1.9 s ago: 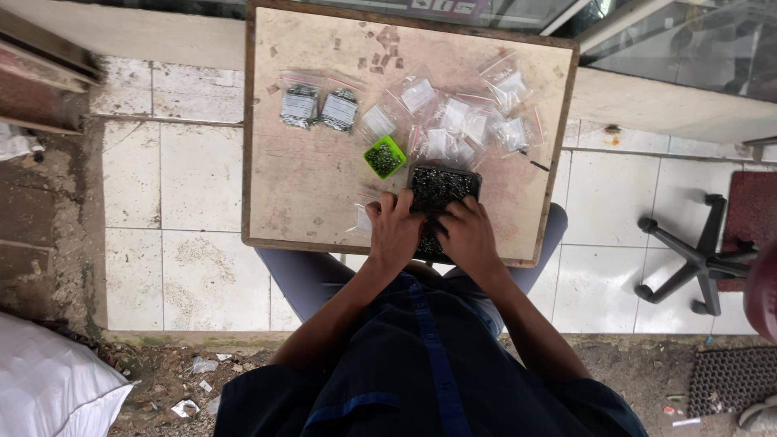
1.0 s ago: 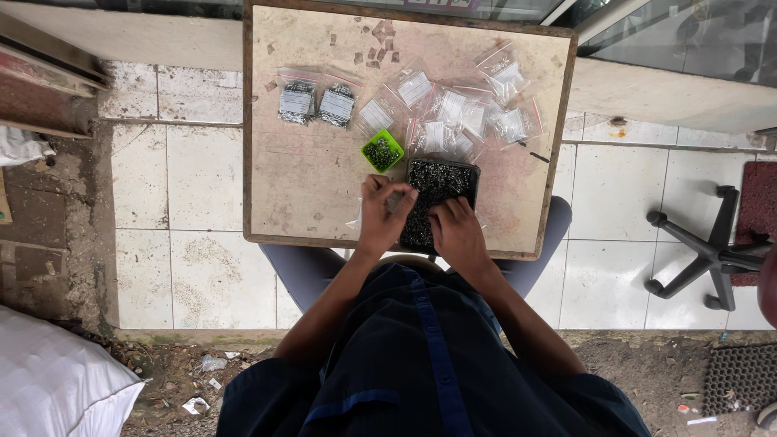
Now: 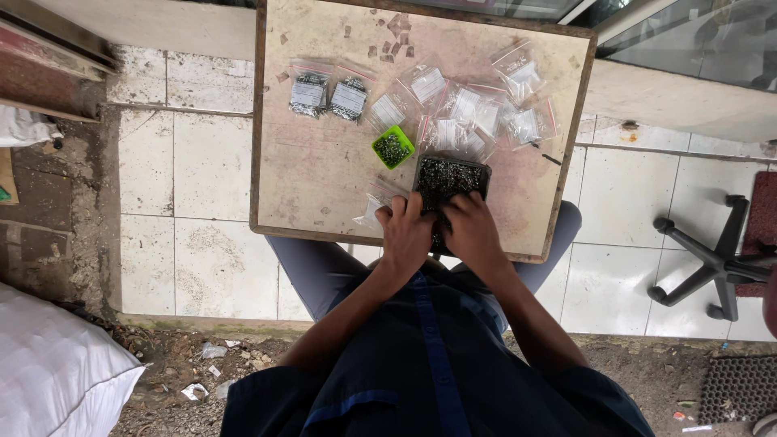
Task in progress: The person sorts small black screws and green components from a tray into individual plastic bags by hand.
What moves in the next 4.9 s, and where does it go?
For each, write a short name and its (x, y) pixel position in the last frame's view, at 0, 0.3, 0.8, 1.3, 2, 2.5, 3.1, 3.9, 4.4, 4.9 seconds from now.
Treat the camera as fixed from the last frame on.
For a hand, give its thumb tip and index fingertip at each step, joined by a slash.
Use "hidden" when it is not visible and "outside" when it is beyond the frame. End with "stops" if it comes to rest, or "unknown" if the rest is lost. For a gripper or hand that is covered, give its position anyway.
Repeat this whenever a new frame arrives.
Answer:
left hand: (433, 216)/(427, 227) (428, 213)/(426, 224) (432, 213)/(428, 223) (438, 214)/(432, 223) (437, 210)/(430, 211) (371, 150)/(364, 140) (428, 197)/(422, 209) (387, 159)/(383, 162) (389, 165)/(386, 171) (418, 198)/(413, 195)
right hand: (442, 223)/(444, 209) (444, 219)/(445, 218) (447, 219)/(448, 218) (454, 215)/(451, 210) (457, 202)/(449, 196) (437, 182)/(438, 175) (446, 203)/(446, 195) (451, 194)/(451, 189) (438, 204)/(441, 204) (418, 168)/(421, 163)

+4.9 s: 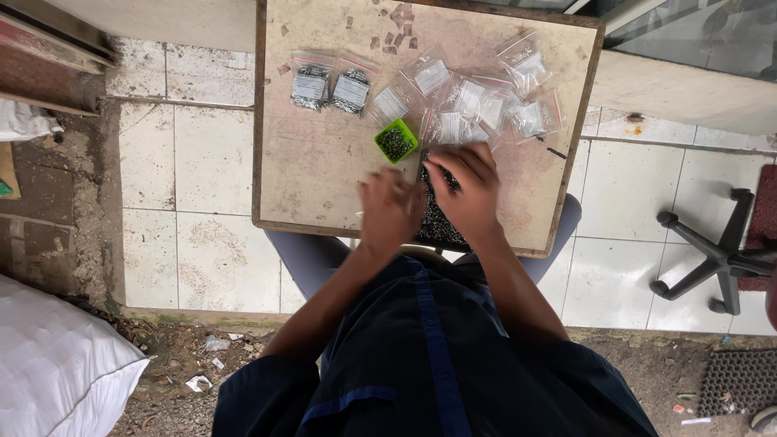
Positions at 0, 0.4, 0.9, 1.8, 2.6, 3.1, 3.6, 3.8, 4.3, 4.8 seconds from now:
small black screw: hidden hidden hidden hidden hidden (451, 198) (473, 190) (475, 187) (432, 154) hidden
left hand: (423, 192)/(418, 189) (431, 207)/(427, 215) (441, 203)/(426, 205) (438, 212)/(427, 204) (434, 202)/(431, 219) (440, 201)/(433, 206) (440, 201)/(433, 204) (447, 197)/(434, 199) (394, 153)/(385, 137) (434, 203)/(428, 210)
right hand: (423, 161)/(427, 156) (443, 208)/(443, 202) (445, 203)/(450, 199) (427, 151)/(423, 146) (449, 209)/(449, 207) (455, 198)/(453, 199) (477, 189)/(478, 185) (479, 185)/(477, 185) (434, 152)/(434, 155) (448, 205)/(447, 202)

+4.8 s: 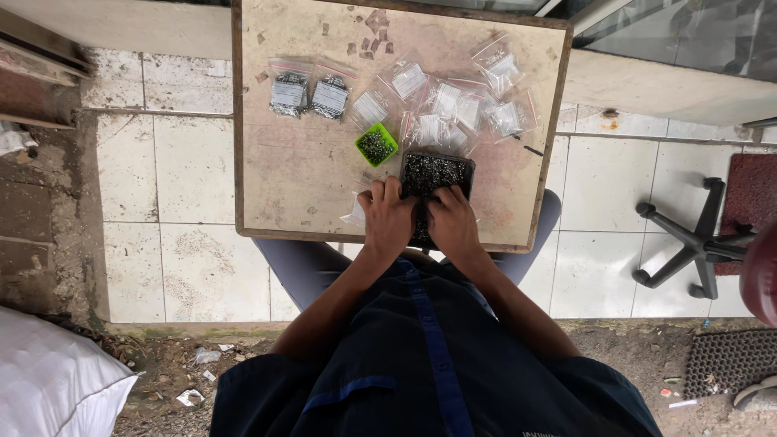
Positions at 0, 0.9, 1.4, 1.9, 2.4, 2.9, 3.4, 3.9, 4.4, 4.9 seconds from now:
left hand: (416, 204)/(410, 211) (365, 172)/(363, 175) (371, 161)/(365, 163) (416, 220)/(410, 208) (414, 206)/(409, 212) (423, 197)/(420, 200) (379, 166)/(376, 164) (369, 153)/(366, 149) (412, 213)/(406, 215) (411, 208)/(406, 218)
right hand: (430, 205)/(428, 203) (415, 215)/(417, 217) (418, 212)/(419, 214) (404, 167)/(404, 161) (426, 212)/(426, 210) (429, 211)/(431, 210) (417, 214)/(421, 215) (428, 197)/(427, 197) (421, 206)/(422, 191) (427, 214)/(429, 213)

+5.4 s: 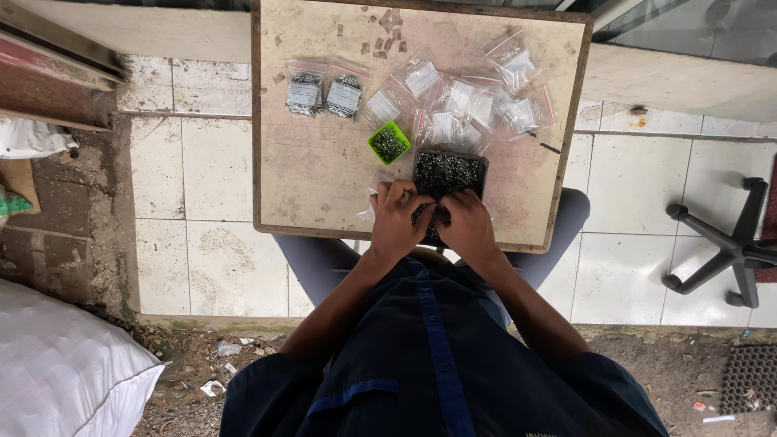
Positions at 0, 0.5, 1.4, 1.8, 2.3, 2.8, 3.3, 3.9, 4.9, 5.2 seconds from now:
small black screw: hidden hidden hidden hidden hidden (427, 195) (395, 149) (388, 141) hidden hidden
left hand: (432, 201)/(427, 206) (394, 154)/(393, 157) (434, 205)/(422, 208) (435, 201)/(427, 211) (428, 214)/(420, 217) (425, 196)/(421, 199) (390, 148)/(392, 151) (383, 139)/(385, 147) (423, 220)/(419, 207) (422, 213)/(415, 218)
right hand: (440, 211)/(442, 211) (423, 202)/(426, 205) (411, 145)/(415, 125) (441, 194)/(439, 187) (434, 190)/(441, 196) (446, 191)/(444, 191) (428, 186)/(427, 189) (428, 191)/(427, 191) (391, 141)/(388, 137) (414, 152)/(412, 142)

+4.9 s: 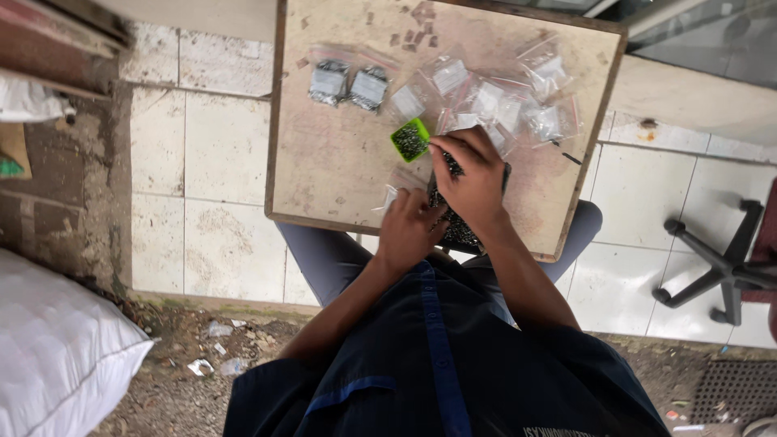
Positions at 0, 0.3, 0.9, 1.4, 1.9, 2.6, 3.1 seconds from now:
left hand: (447, 223)/(445, 209) (445, 215)/(438, 219) (424, 157)/(416, 160) (447, 205)/(443, 208) (442, 189)/(435, 195) (450, 225)/(448, 211) (450, 218)/(443, 220)
right hand: (433, 143)/(431, 139) (450, 154)/(449, 145) (460, 197)/(461, 195) (459, 199)/(463, 202) (457, 198)/(457, 198) (439, 164)/(437, 146) (454, 204)/(456, 202)

